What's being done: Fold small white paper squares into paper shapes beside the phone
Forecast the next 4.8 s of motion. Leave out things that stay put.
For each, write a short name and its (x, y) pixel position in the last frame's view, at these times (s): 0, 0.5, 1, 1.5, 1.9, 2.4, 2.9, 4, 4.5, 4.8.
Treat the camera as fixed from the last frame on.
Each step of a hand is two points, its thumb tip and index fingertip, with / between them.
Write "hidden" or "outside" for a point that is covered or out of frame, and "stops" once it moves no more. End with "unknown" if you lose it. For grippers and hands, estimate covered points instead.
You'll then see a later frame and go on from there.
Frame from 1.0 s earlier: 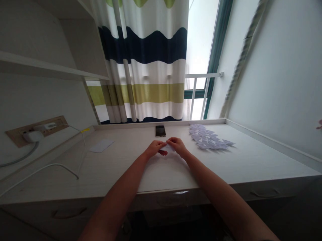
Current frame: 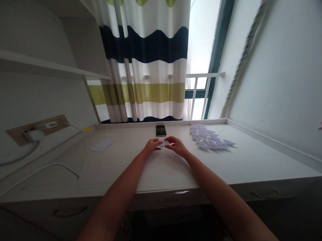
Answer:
right hand: (164, 146)/(165, 141) (166, 143)/(166, 144) (167, 142)/(168, 143) (167, 143)/(168, 144) (168, 142)/(169, 143) (167, 141)/(170, 142) (165, 142)/(167, 141) (168, 141)/(167, 141) stops

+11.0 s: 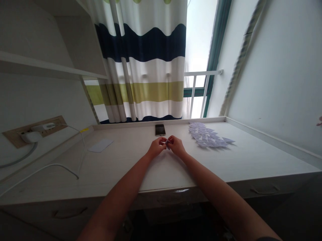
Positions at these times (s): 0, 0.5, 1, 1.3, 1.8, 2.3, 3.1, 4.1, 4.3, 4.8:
left hand: (167, 145)/(167, 141) (165, 143)/(166, 142) (165, 142)/(166, 140) (165, 140)/(164, 139) (164, 140)/(164, 137) (163, 139)/(164, 138) (167, 142)/(164, 139) stops

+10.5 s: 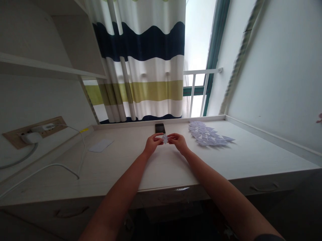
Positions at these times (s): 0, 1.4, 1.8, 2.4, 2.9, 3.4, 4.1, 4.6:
left hand: (165, 139)/(164, 134) (164, 140)/(164, 138) (163, 139)/(164, 138) (165, 140)/(164, 138) (166, 141)/(165, 141) (166, 141)/(165, 142) (166, 141)/(164, 141) (165, 141)/(164, 136)

